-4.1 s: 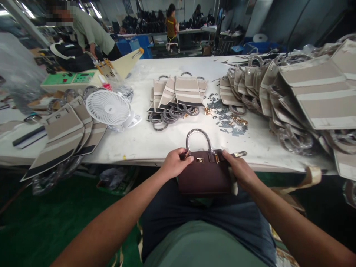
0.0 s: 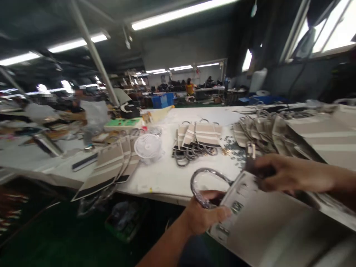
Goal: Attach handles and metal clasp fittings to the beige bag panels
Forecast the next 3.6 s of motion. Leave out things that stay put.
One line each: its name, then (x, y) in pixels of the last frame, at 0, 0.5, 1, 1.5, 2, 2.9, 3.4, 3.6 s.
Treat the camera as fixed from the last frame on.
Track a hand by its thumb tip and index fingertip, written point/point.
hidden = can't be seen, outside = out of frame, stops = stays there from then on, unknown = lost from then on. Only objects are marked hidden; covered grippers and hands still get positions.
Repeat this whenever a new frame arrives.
metal hand tool with dark handle: hidden hidden (249, 188) (242, 192) (219, 185) (248, 192) (237, 194) (237, 195)
beige bag panel with handles: (284, 234) (265, 218) (269, 218) (266, 213) (263, 219) (271, 222) (285, 235) (283, 232)
left hand: (238, 219)/(237, 202) (227, 210)/(227, 216) (227, 205)/(228, 212) (228, 205)/(228, 211) (227, 206)/(228, 214) (229, 207)/(229, 212) (213, 207)/(204, 193) (229, 207)/(228, 190)

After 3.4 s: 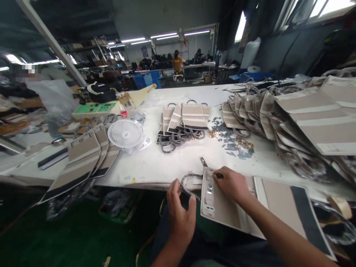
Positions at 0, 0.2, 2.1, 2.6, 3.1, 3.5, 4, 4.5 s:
metal hand tool with dark handle: (219, 176) (219, 176) hidden hidden (234, 151) (215, 167) hidden hidden
beige bag panel with handles: (259, 208) (257, 206) hidden hidden (243, 204) (247, 210) (236, 200) (226, 192)
left hand: (194, 193)/(186, 179) (210, 190)/(210, 173) unknown

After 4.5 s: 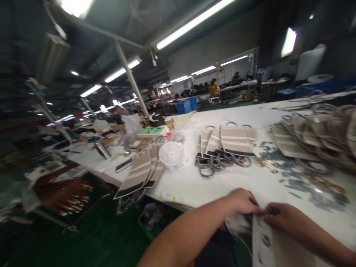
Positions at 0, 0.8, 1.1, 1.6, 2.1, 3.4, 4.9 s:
metal hand tool with dark handle: hidden (280, 204) (279, 205) (278, 206) (278, 205) (279, 207) (272, 191)
beige bag panel with handles: (295, 248) outside outside outside outside outside (330, 250)
left hand: (262, 216)/(259, 210) (261, 207)/(260, 205) (261, 206)/(260, 205) (265, 212)/(262, 203) (264, 210)/(263, 204) (264, 212)/(262, 206) (264, 207)/(260, 204)

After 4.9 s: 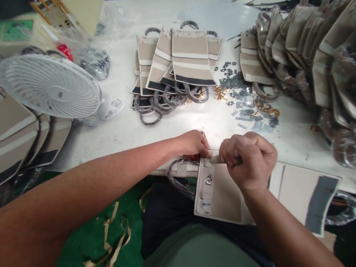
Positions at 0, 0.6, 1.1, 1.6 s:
metal hand tool with dark handle: (236, 158) (243, 170) (216, 172) (205, 158)
beige bag panel with handles: (264, 193) (258, 196) (253, 202) (249, 204)
right hand: (239, 139)/(244, 161) (250, 137)/(261, 169) (209, 152)/(226, 176) (186, 153)/(203, 171)

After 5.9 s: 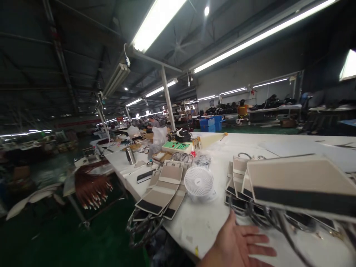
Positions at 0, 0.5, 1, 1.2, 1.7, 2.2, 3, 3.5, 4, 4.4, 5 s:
left hand: (230, 211)/(263, 235) outside/(264, 253) outside outside outside outside outside outside outside outside outside

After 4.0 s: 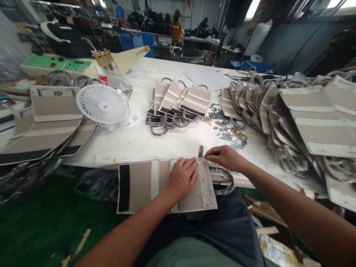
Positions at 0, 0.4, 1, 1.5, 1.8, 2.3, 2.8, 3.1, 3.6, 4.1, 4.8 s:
metal hand tool with dark handle: hidden hidden hidden hidden hidden (233, 144) hidden hidden hidden hidden (221, 157)
beige bag panel with handles: (164, 186) (165, 186) (163, 187) (164, 180) (164, 178) (164, 186) stops
small square metal clasp plate: hidden hidden hidden hidden hidden (212, 134) (203, 177) stops
left hand: (196, 173)/(199, 162) (197, 172)/(199, 161) (197, 163)/(200, 163) (195, 162)/(199, 162) (195, 163)/(199, 162) (198, 164)/(199, 163) stops
right hand: (208, 157)/(206, 159) (203, 164)/(200, 167) (206, 155)/(205, 157) (225, 129)/(223, 129) (214, 128)/(215, 129) (212, 134)/(213, 135) (204, 177)/(203, 179) (206, 178)/(204, 180) (206, 179)/(204, 178) (207, 184)/(203, 177) (234, 134)/(234, 149)

